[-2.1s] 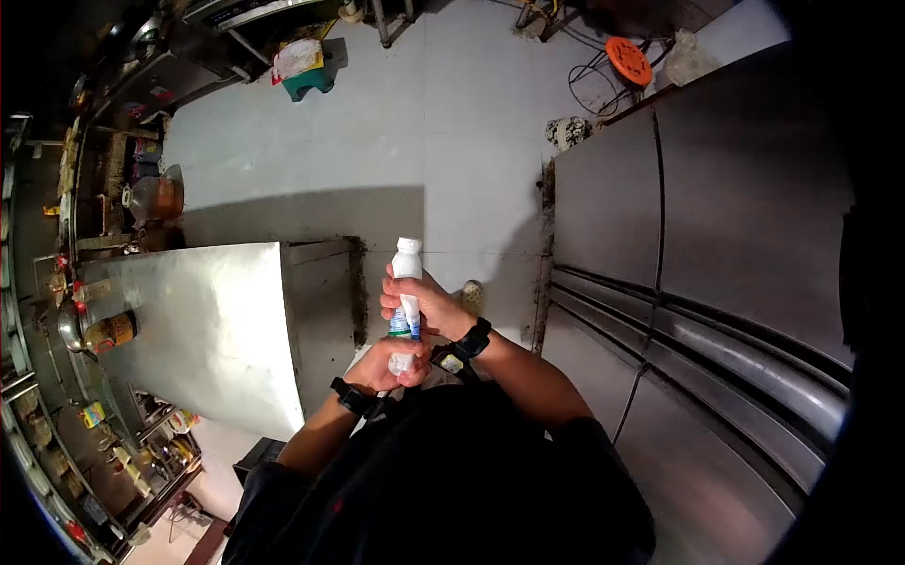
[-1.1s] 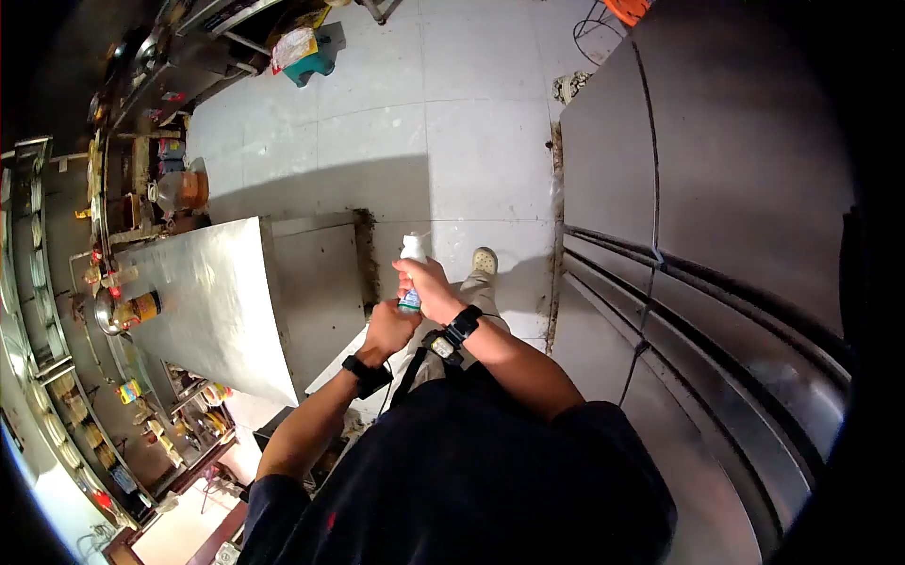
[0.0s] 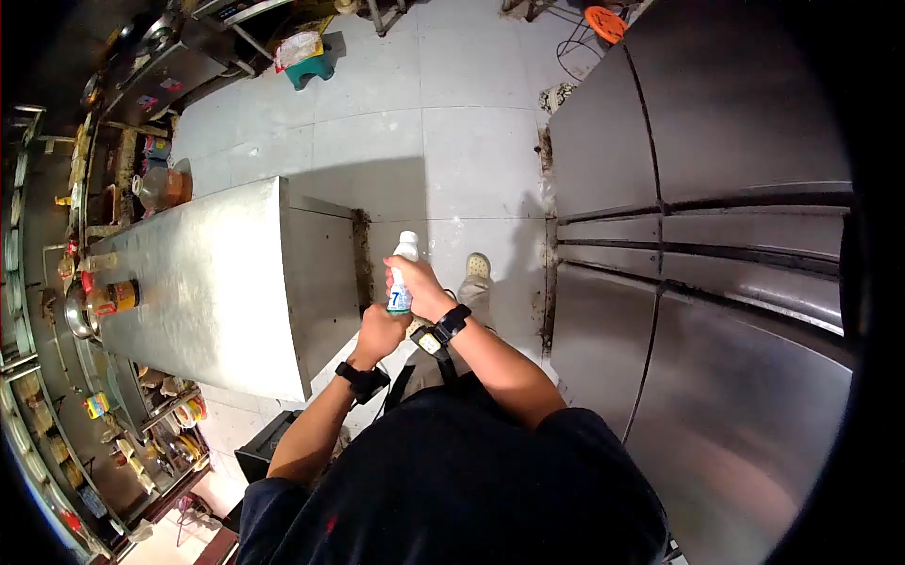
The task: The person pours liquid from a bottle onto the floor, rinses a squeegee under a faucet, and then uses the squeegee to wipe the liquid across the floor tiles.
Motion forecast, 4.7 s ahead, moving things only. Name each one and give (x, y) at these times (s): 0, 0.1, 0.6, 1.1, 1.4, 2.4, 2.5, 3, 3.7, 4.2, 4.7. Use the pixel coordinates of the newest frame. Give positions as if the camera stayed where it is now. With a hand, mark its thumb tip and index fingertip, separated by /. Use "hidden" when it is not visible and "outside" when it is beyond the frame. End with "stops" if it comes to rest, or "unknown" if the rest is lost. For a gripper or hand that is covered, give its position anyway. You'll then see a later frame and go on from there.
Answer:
white plastic bottle with blue label: (402, 280) (399, 278) (435, 254) (458, 184) (444, 204) (447, 257) (451, 253) (419, 298) (377, 368) (441, 392) (420, 424)
small white bottle cap: (409, 237) (403, 234) (434, 209) (452, 133) (438, 153) (451, 221) (455, 218) (419, 265) (376, 337) (457, 366) (456, 414)
left hand: (405, 315)/(399, 321) (406, 321)/(400, 329) (435, 292)/(428, 293) (467, 226)/(460, 217) (458, 243)/(450, 240) (442, 289)/(436, 295) (445, 283)/(438, 290) (420, 329)/(417, 330) (379, 398)/(376, 399) (427, 411)/(426, 405) (401, 442)/(402, 425)
right hand: (387, 260)/(391, 265) (383, 261)/(389, 266) (416, 237)/(421, 240) (432, 164)/(446, 165) (418, 195)/(428, 191) (435, 241)/(440, 246) (439, 239)/(444, 243) (404, 290)/(409, 292) (365, 358)/(371, 359) (435, 380)/(432, 381) (437, 416)/(433, 408)

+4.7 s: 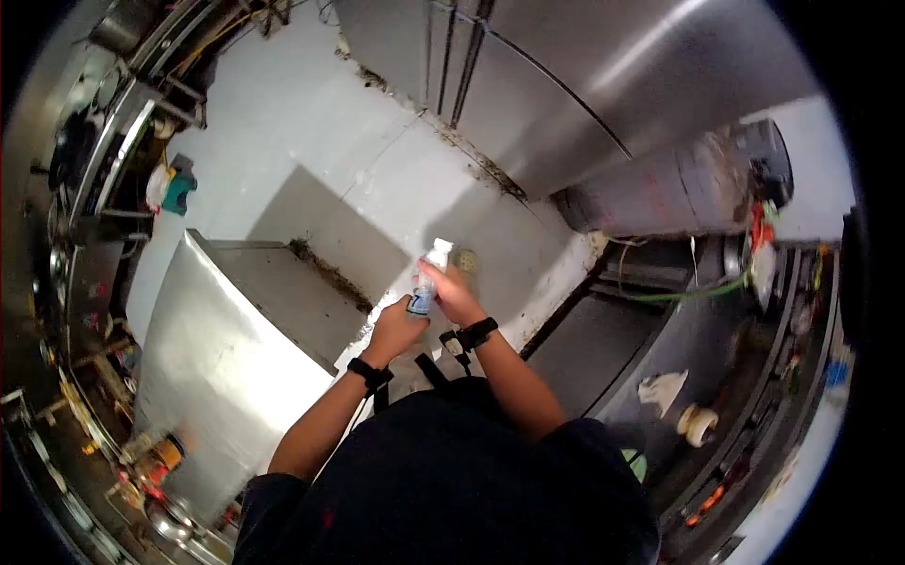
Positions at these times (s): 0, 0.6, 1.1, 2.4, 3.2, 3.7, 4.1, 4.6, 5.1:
white plastic bottle with blue label: (426, 287) (448, 355) (400, 290) (554, 323) (424, 454) (383, 490) (339, 497) (359, 541) (304, 524)
small white bottle cap: (443, 246) (505, 316) (619, 291) (578, 476) (486, 547) outside outside outside outside
left hand: (427, 321)/(417, 308) (438, 373)/(434, 359) (398, 326)/(386, 326) (526, 352)/(516, 319) (412, 471)/(403, 450) (371, 498)/(360, 483) (329, 504)/(325, 489) (341, 545)/(347, 536) (294, 528)/(292, 518)
right hand: (426, 261)/(421, 262) (495, 314)/(522, 330) (611, 304)/(613, 289) (570, 478)/(577, 473) (478, 552)/(488, 544) outside outside outside outside

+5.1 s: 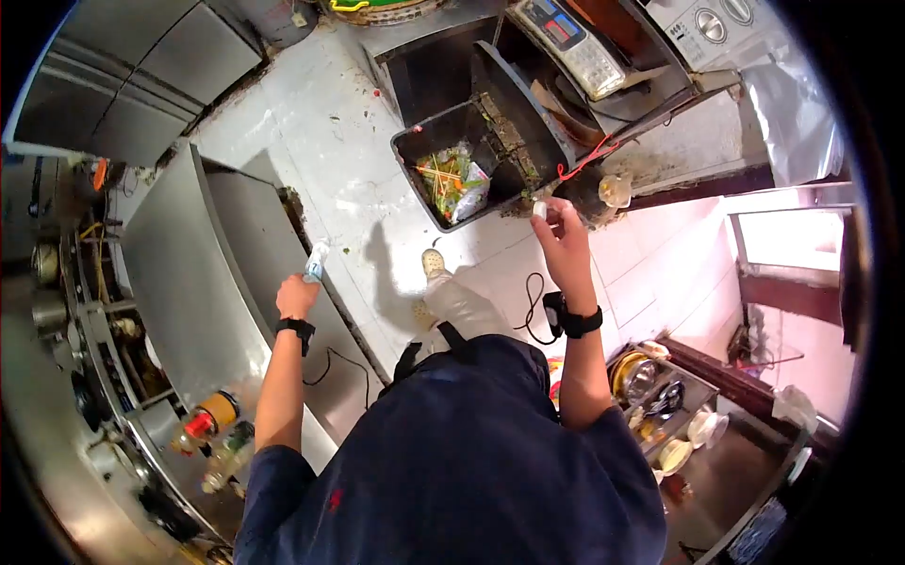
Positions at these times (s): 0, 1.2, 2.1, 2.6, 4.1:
white plastic bottle with blue label: (315, 264) (487, 336) (527, 414) (555, 390) (520, 347)
small white bottle cap: (540, 210) (666, 292) (633, 324) (644, 361) (553, 248)
left hand: (312, 282)/(305, 278) (487, 354)/(474, 342) (542, 419)/(532, 427) (569, 392)/(565, 398) (540, 353)/(519, 362)
right hand: (535, 218)/(542, 204) (669, 295)/(662, 288) (647, 302)/(613, 339) (654, 341)/(630, 374) (557, 257)/(544, 249)

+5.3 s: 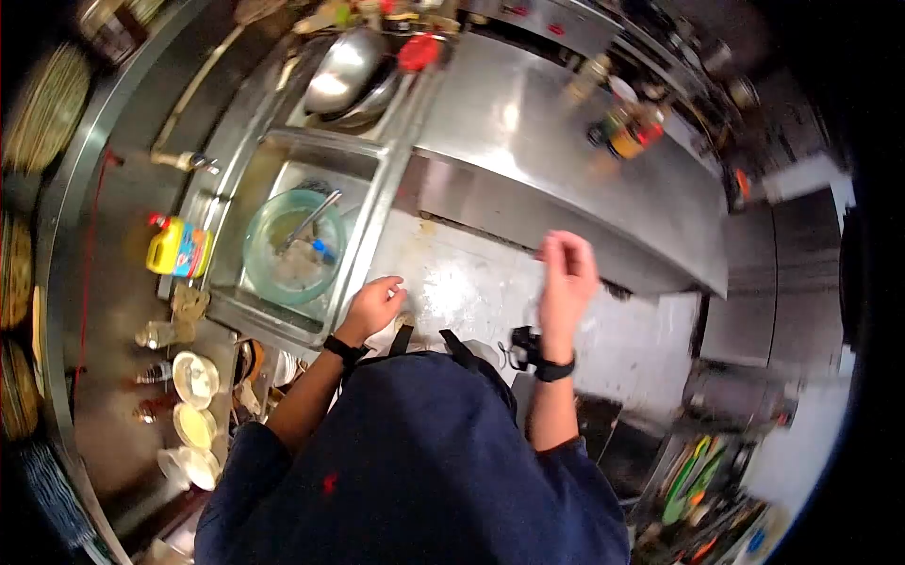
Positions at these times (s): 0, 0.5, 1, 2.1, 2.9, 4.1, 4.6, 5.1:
left hand: (403, 294)/(401, 282) (285, 265)/(281, 261) (223, 162)/(222, 172) (232, 192)/(243, 181) (235, 183)/(250, 172) (227, 197)/(239, 180) (227, 198)/(235, 186) (284, 246)/(289, 244)
right hand: (552, 242)/(550, 238) (283, 213)/(281, 204) (252, 180)/(254, 178) (230, 182)/(236, 202) (235, 178)/(238, 203) (232, 168)/(231, 183) (245, 187)/(240, 196) (333, 208)/(341, 205)

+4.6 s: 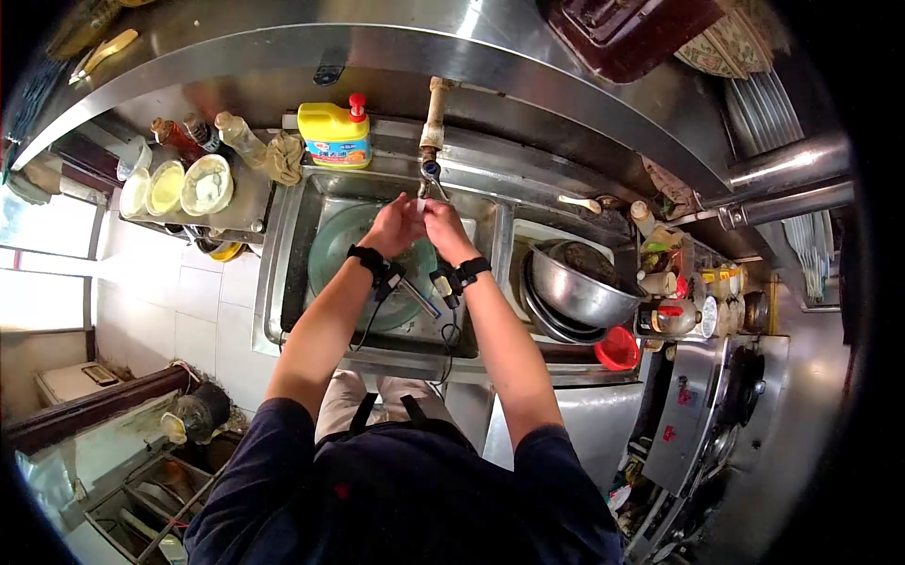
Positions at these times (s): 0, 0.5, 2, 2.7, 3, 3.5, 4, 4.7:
blue-handled squeegee: (400, 287) (391, 283) (444, 224) (413, 237) (363, 254) (304, 277) (271, 285) (369, 359)
faucet lever handle: (436, 178) (436, 178) (436, 178) (436, 178) (436, 178) (446, 172) (434, 184) (426, 211)
left hand: (405, 193)/(420, 204) (367, 268)/(369, 275) (418, 235)/(414, 219) (392, 254)/(382, 240) (358, 274)/(345, 270) (310, 301)/(296, 301) (285, 303)/(273, 302) (346, 349)/(338, 340)
right hand: (422, 214)/(411, 209) (422, 307)/(428, 313) (467, 276)/(456, 281) (456, 284)/(457, 287) (438, 221)/(436, 216) (464, 185)/(459, 191) (435, 203)/(439, 209) (449, 496)/(452, 485)

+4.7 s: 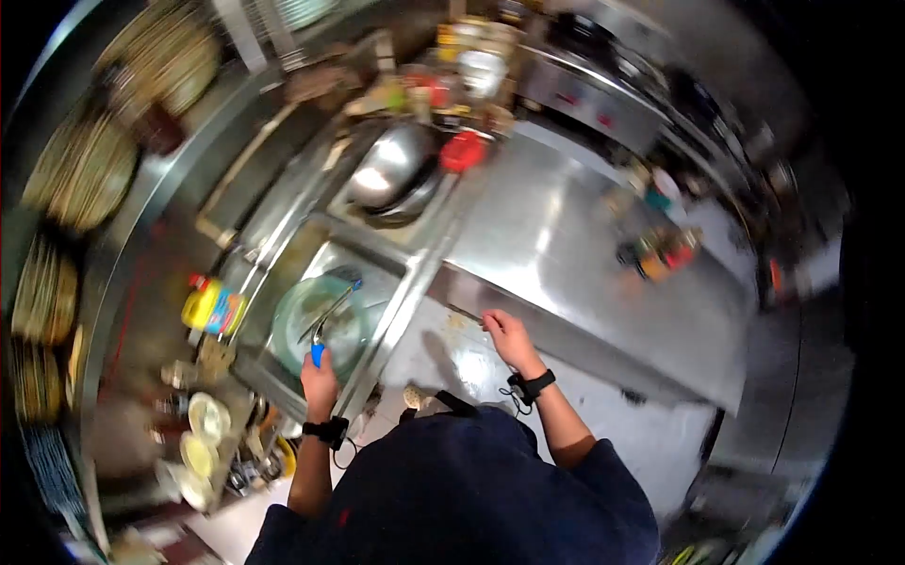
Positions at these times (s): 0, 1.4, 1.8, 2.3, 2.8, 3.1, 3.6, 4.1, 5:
blue-handled squeegee: (321, 329) (749, 429) (764, 435) (772, 417) (777, 362) (779, 342) (762, 319) (759, 268) (744, 267)
left hand: (326, 353)/(324, 359) (745, 430)/(739, 434) (762, 436)/(757, 439) (770, 420)/(766, 422) (776, 367)/(773, 372) (779, 348)/(776, 352) (762, 325)/(761, 332) (760, 274)/(760, 281) (748, 272)/(749, 279)
right hand: (487, 318)/(484, 315) (699, 501)/(696, 501) (729, 491)/(726, 490) (751, 470)/(749, 468) (781, 418)/(779, 417) (788, 396)/(786, 395) (796, 348)/(793, 347) (797, 295)/(794, 293) (767, 223)/(765, 223)

